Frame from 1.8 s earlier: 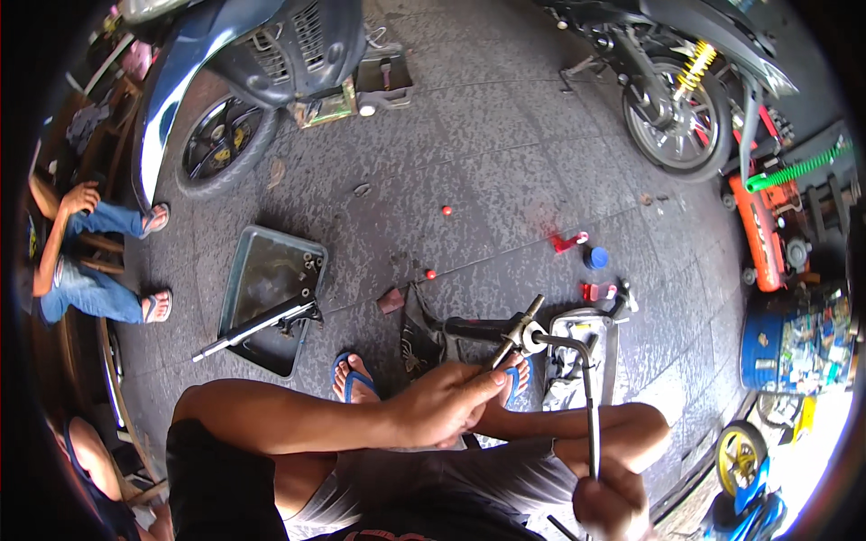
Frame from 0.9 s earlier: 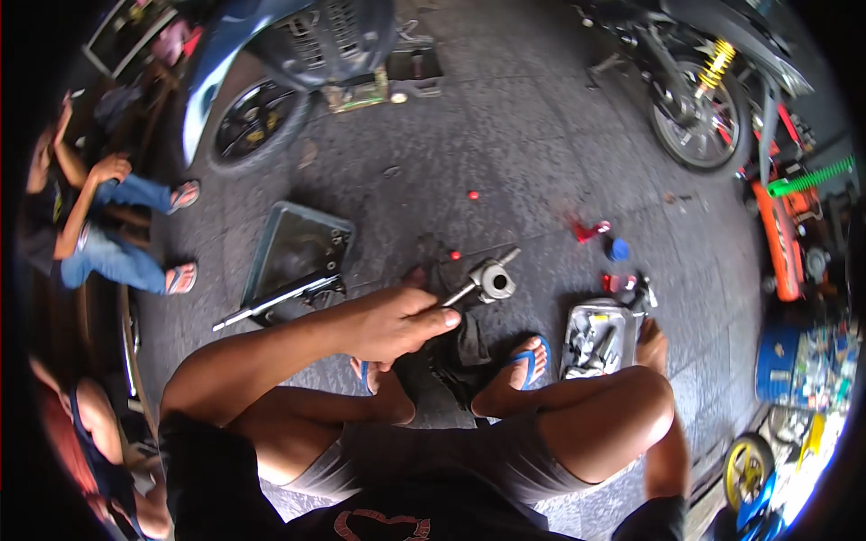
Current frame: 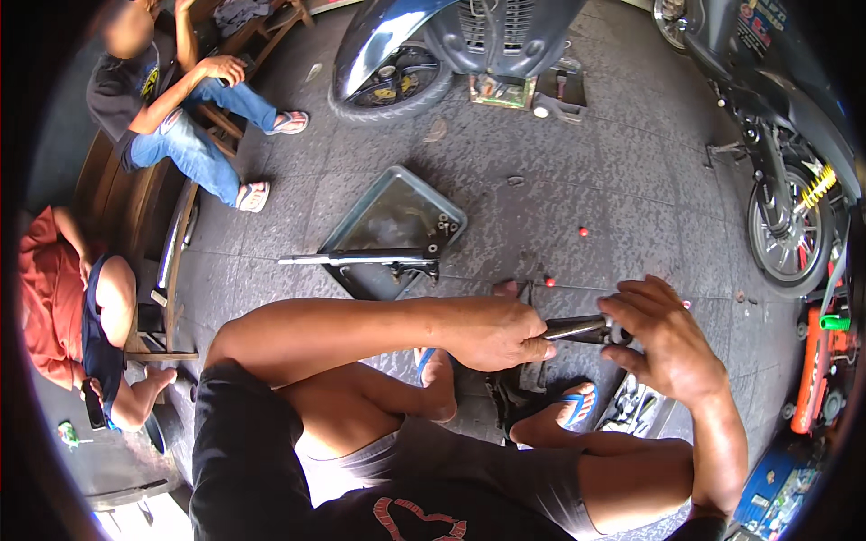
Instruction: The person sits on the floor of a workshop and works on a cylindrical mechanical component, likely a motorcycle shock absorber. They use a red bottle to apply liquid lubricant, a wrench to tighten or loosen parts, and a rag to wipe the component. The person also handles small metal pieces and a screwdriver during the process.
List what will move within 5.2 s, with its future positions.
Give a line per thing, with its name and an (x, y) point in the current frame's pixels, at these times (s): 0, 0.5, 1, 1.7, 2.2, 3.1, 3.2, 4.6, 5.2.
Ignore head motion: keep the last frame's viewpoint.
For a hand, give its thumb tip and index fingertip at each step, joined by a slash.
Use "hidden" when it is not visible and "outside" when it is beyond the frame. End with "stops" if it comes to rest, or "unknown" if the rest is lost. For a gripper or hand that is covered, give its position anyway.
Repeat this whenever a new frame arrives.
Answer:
silver fork shock absorber: (575, 331) (588, 320) (593, 332) (566, 332) (562, 346) (510, 442) (512, 450) (506, 438) (506, 447)
thin metal rod: (571, 326) (370, 268) (370, 304) (376, 298) stops
left hand: (552, 354)/(508, 354) (375, 285)/(369, 294) (372, 298)/(365, 306) (511, 316)/(519, 308) (554, 327)/(529, 360) (506, 451)/(498, 456) (506, 455)/(498, 460) (504, 448)/(499, 447) (507, 444)/(504, 444)
right hand: (610, 356)/(607, 305) (633, 336)/(640, 288) (633, 339)/(644, 296) (639, 337)/(645, 296) (587, 369)/(592, 355) (523, 465)/(522, 465) (526, 467)/(526, 465) (509, 455)/(507, 458) (517, 446)/(513, 451)

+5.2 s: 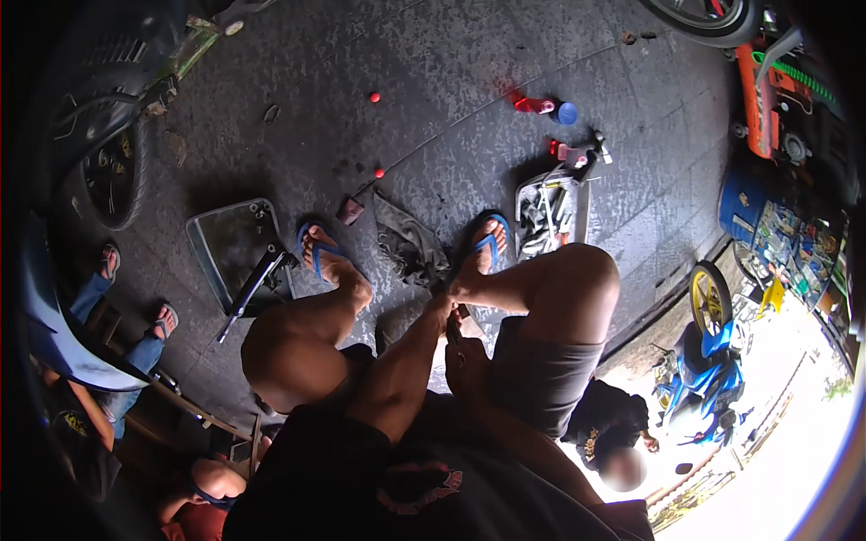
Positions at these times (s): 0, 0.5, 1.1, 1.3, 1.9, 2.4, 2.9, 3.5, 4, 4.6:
silver fork shock absorber: (452, 319) (454, 323) (451, 345) (413, 223) (424, 179) (505, 246) (464, 221) (335, 90) (320, 32) (295, 112)
small black and white rag: (536, 210) (536, 210) (536, 210) (567, 218) (547, 195) (519, 165) (478, 80) (583, 221) (547, 202) (497, 145)
left hand: (457, 296)/(453, 300) (459, 311)/(457, 315) (455, 310)/(450, 319) (427, 229)/(417, 234) (442, 172)/(422, 166) (482, 215)/(462, 198) (444, 221)/(420, 204) (343, 102)/(306, 94) (321, 50)/(290, 39) (491, 164)/(518, 172)
right hand: (450, 342)/(452, 341) (457, 357)/(457, 357) (493, 336)/(493, 319) (553, 232)/(553, 221) (551, 235)/(550, 231) (514, 195)/(508, 179) (458, 85)/(456, 92) (577, 226)/(580, 211) (552, 206)/(532, 202) (505, 155)/(498, 141)

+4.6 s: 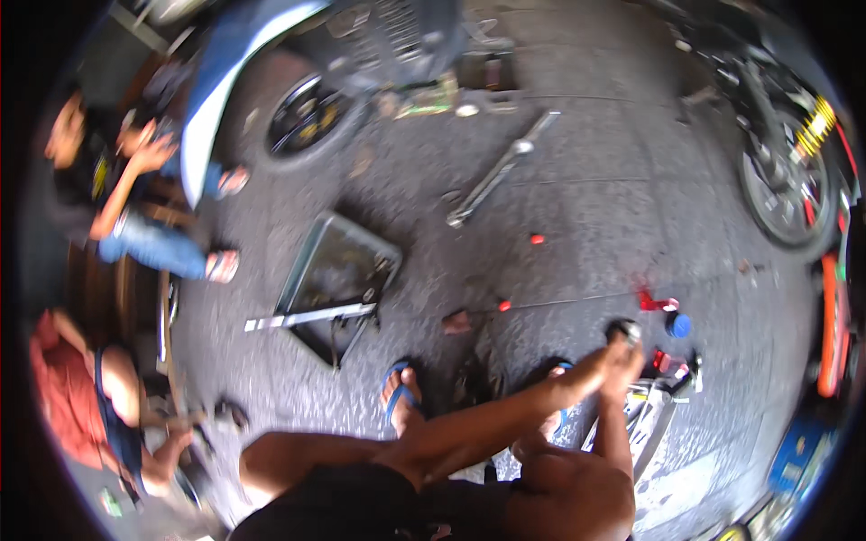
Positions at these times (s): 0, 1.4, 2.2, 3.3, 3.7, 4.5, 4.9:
black fork shock absorber with bracket: (319, 315) (319, 315) (344, 310) (515, 380) (512, 413) (533, 417) (533, 416)
red lubricant bottle: (656, 302) (656, 302) (673, 314) (647, 406) (538, 482) (511, 505) (511, 505)
small black and white rag: (622, 333) (624, 423) (624, 423) (624, 423) hidden hidden hidden
left hand: (619, 335)/(635, 357) (318, 325)/(318, 302) (331, 316)/(334, 303) (522, 390)/(524, 370) (521, 405)/(518, 387) (525, 413)/(528, 388) (524, 417)/(530, 387)
right hand: (625, 345)/(622, 333) (665, 317)/(698, 299) (679, 318)/(696, 305) (659, 398)/(717, 346) (566, 471)/(610, 421) (548, 494)/(557, 465) (554, 496)/(555, 465)

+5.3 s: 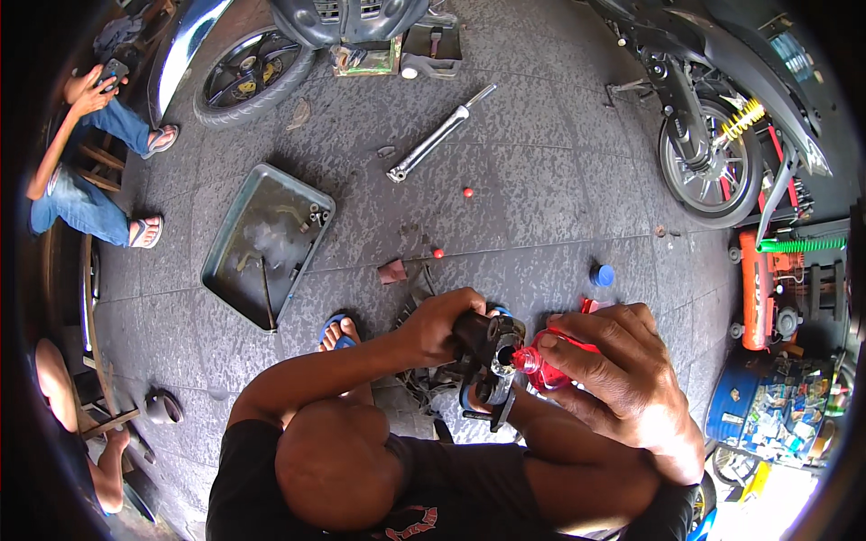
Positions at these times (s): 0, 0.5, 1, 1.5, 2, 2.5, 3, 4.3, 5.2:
black fork shock absorber with bracket: (484, 342) (485, 340) (487, 341) (488, 340) (488, 340) (488, 338) (492, 338) (496, 328) (505, 315)
red lubricant bottle: (549, 360) (552, 358) (554, 357) (554, 358) (555, 357) (556, 357) (558, 357) (565, 341) (569, 330)
left hand: (478, 344)/(478, 315) (476, 343)/(480, 314) (475, 342)/(481, 313) (476, 340)/(482, 314) (479, 342)/(482, 314) (477, 340)/(483, 313) (474, 341)/(486, 312) (477, 338)/(489, 300) (476, 329)/(486, 293)

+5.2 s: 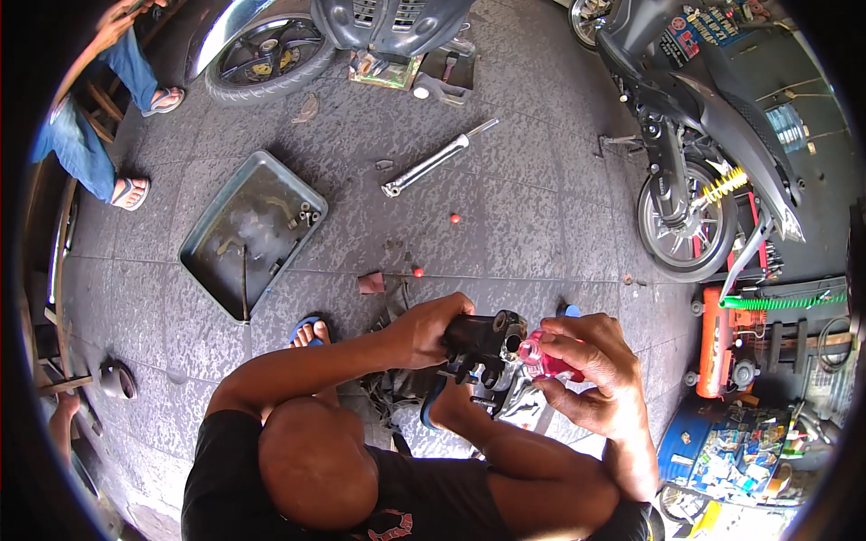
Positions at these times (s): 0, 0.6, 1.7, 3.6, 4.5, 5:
red lubricant bottle: (552, 354) (552, 356) (552, 357) (577, 340) (557, 355) (553, 356)
right hand: (541, 385)/(545, 346) (551, 382)/(549, 345) (554, 387)/(548, 348) (566, 364)/(594, 307) (552, 375)/(561, 340) (555, 379)/(562, 341)

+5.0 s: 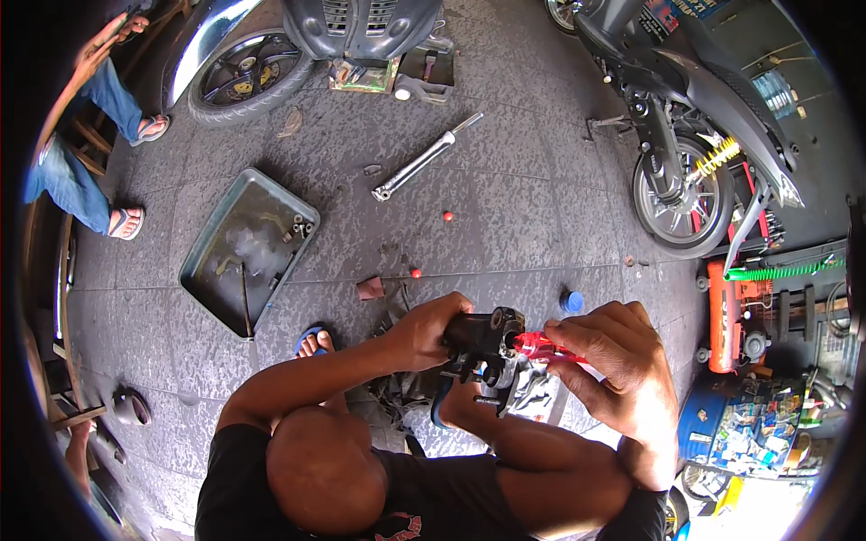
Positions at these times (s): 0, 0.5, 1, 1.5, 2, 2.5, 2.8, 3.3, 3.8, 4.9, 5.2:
black fork shock absorber with bracket: (479, 335) (474, 335) (461, 335) (432, 333) (332, 314) (351, 287) (361, 272) (366, 266) (368, 266) (373, 271) (371, 273)
red lubricant bottle: (549, 348) (550, 347) (677, 219) (691, 186) (615, 313) (589, 335) (594, 334) (580, 324) (583, 318) (594, 334) (594, 334)
left hand: (457, 348)/(467, 313) (456, 345)/(463, 313) (458, 345)/(457, 316) (444, 337)/(442, 313) (384, 322)/(374, 293) (357, 317)/(352, 273) (358, 307)/(360, 256) (356, 296)/(363, 250) (357, 299)/(365, 247) stops
right hand: (554, 370)/(557, 331) (549, 363)/(551, 328) (691, 227)/(710, 197) (706, 181)/(717, 150) (622, 315)/(630, 306) (598, 335)/(607, 328) (600, 332)/(608, 330) (579, 320)/(596, 299) (594, 311)/(605, 320) (598, 347)/(597, 357) (598, 345)/(597, 354)

